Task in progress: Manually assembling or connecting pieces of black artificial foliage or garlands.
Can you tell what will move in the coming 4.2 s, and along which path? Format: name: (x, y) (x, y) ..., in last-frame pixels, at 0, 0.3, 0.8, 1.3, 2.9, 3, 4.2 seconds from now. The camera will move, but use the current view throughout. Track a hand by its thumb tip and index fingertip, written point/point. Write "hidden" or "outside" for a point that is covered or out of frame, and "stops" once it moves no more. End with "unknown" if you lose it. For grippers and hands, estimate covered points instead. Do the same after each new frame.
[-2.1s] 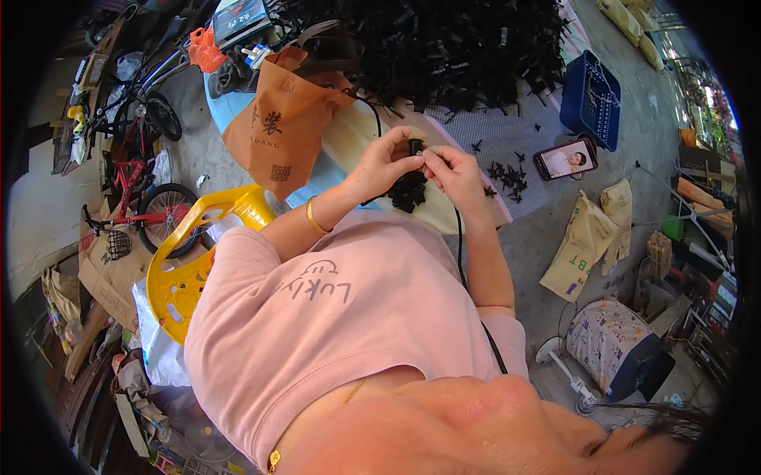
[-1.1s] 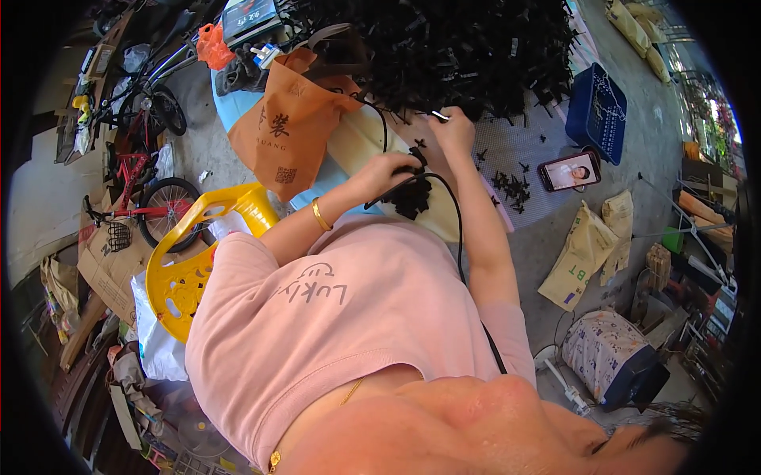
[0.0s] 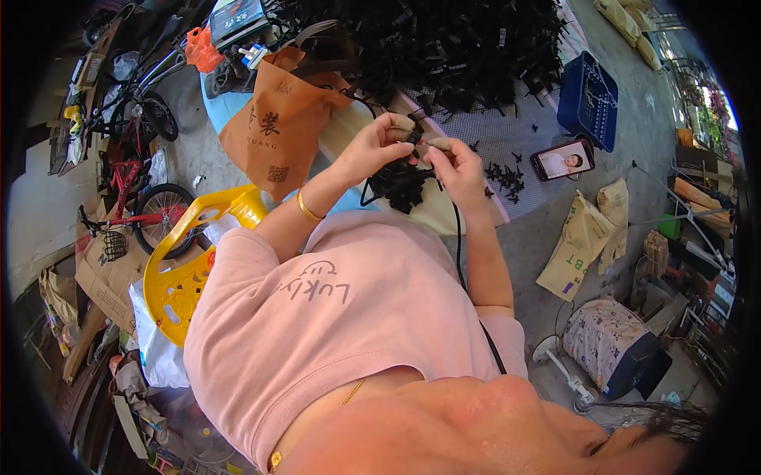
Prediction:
small metal hand tool: (433, 145) (421, 150) (422, 158) (449, 156) (455, 151) (449, 156) (424, 145)
small black plastic piece: (414, 137) (414, 145) (413, 151) (418, 152) (393, 147) (393, 148) hidden
left hand: (412, 149)/(418, 131) (413, 155)/(417, 140) (410, 162)/(414, 145) (412, 145)/(425, 134) (397, 154)/(406, 135) (397, 156)/(406, 137) (415, 153)/(422, 126)
right hand: (433, 151)/(430, 144) (423, 153)/(419, 157) (420, 160)/(414, 166) (428, 160)/(438, 149) (453, 154)/(454, 145) (448, 163)/(449, 151) (429, 148)/(422, 146)

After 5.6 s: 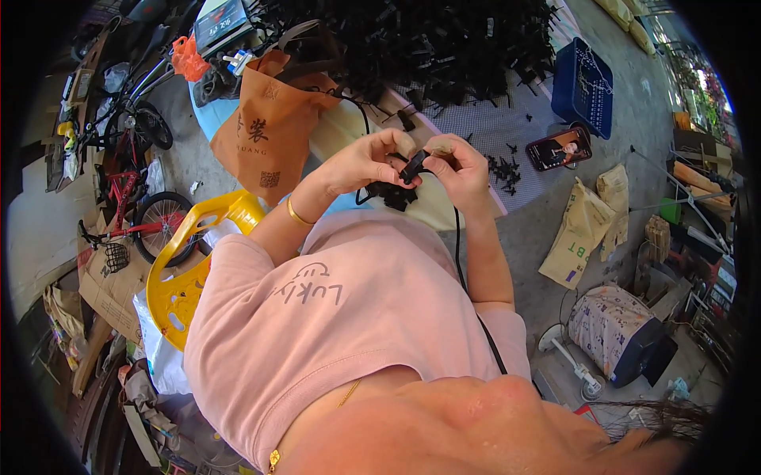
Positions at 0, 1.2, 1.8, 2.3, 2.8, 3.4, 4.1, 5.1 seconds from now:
small metal hand tool: (441, 153) (408, 151) (412, 122) (409, 153) (410, 142) (411, 143) (437, 157) (416, 150)
small black plastic piece: (414, 166) (398, 147) hidden hidden hidden hidden hidden hidden
small black plastic piece: (405, 120) (405, 120) (411, 124) (397, 149) (399, 138) (397, 142) (411, 165) (400, 146)
left hand: (399, 181)/(412, 150) (396, 158)/(400, 145) (397, 153)/(398, 137) (395, 149)/(411, 142) (405, 153)/(408, 131) (402, 153)/(402, 133) (401, 179)/(413, 157) (405, 157)/(402, 144)
right hand: (425, 159)/(428, 151) (408, 157)/(406, 163) (408, 129)/(419, 124) (413, 156)/(407, 138) (412, 145)/(405, 151) (412, 149)/(406, 154) (423, 165)/(422, 155) (417, 152)/(412, 154)

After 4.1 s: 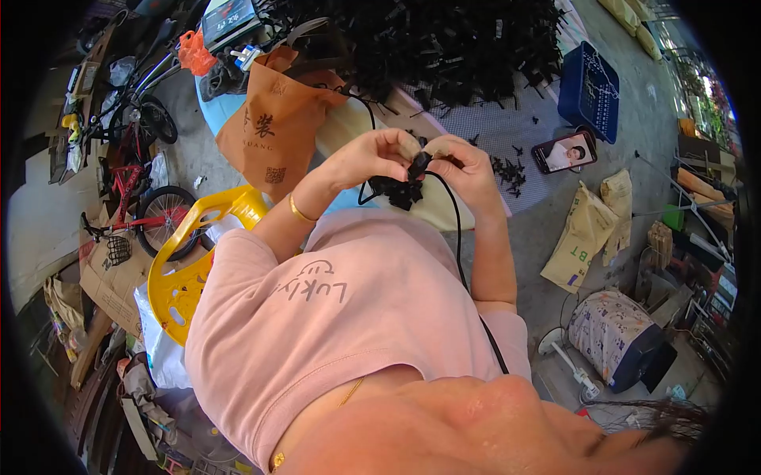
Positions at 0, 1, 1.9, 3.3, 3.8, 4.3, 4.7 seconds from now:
small metal hand tool: (444, 158) (423, 150) (424, 118) (422, 141) (437, 157) (417, 151) (415, 151)
small black plastic piece: (419, 165) (408, 146) hidden hidden hidden hidden hidden
small black plastic piece: hidden hidden (409, 109) (417, 139) (414, 166) (416, 143) (404, 149)
left hand: (408, 178)/(419, 157) (412, 157)/(409, 144) (401, 142)/(390, 97) (416, 157)/(414, 124) (414, 180)/(410, 164) (417, 158)/(408, 144) (408, 158)/(402, 146)
right hand: (430, 166)/(429, 155) (424, 152)/(419, 154) (414, 119)/(416, 118) (418, 147)/(419, 141) (423, 162)/(421, 155) (424, 153)/(419, 152) (416, 153)/(412, 159)

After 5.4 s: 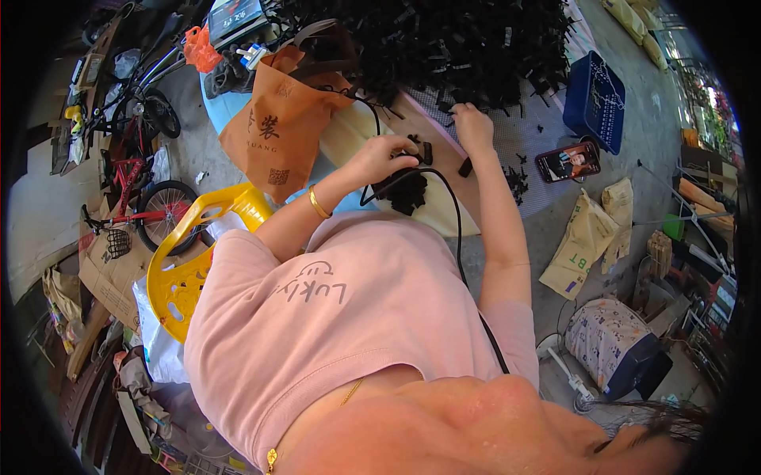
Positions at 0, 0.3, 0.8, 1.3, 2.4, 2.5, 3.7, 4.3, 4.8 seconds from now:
small metal hand tool: (453, 112) (438, 133) (432, 146) (422, 145) (432, 150) (428, 158) (422, 163) (469, 107) (429, 152)
small black plastic piece: hidden (426, 122) (415, 143) (411, 141) (411, 148) (416, 149) (416, 152) (428, 153) hidden
left hand: (414, 165)/(412, 151) (415, 146)/(407, 103) (417, 162)/(425, 131) (415, 156)/(420, 132) (414, 160)/(407, 124) (413, 177)/(418, 132) (414, 169)/(414, 151) (412, 176)/(416, 161) (416, 135)/(425, 119)
right hand: (459, 116)/(459, 111) (429, 137)/(429, 130) (420, 153)/(423, 148) (424, 147)/(418, 150) (416, 160)/(422, 148) (417, 166)/(421, 157) (426, 165)/(423, 165) (458, 106)/(474, 102) (421, 157)/(424, 149)

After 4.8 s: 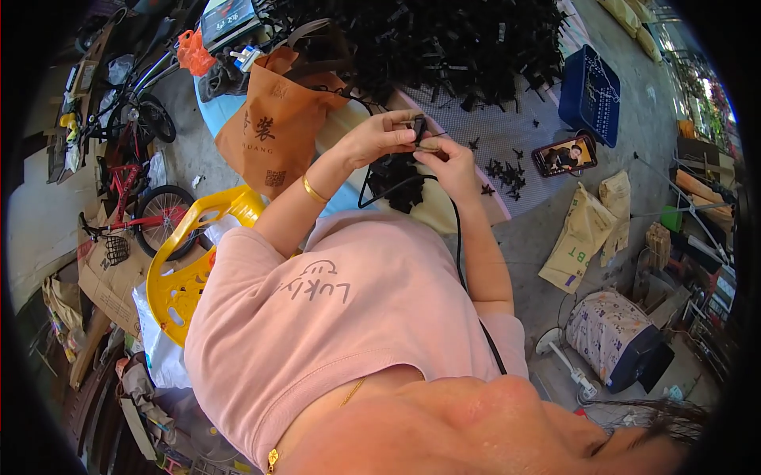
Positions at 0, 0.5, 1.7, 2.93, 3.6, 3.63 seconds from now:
small metal hand tool: (426, 150) (425, 146) (453, 158) (420, 160) (442, 125) (444, 125)
small black plastic piece: (419, 128) (412, 135) (430, 163) (414, 152) (427, 153) (427, 153)
left hand: (413, 133)/(421, 117) (415, 151)/(417, 121) (398, 194)/(427, 137) (409, 167)/(410, 155) (412, 161)/(412, 124) (412, 159)/(410, 118)
right hand: (418, 154)/(421, 146) (433, 146)/(425, 143) (440, 167)/(441, 158) (420, 166)/(416, 168) (430, 133)/(442, 129) (429, 131)/(439, 128)

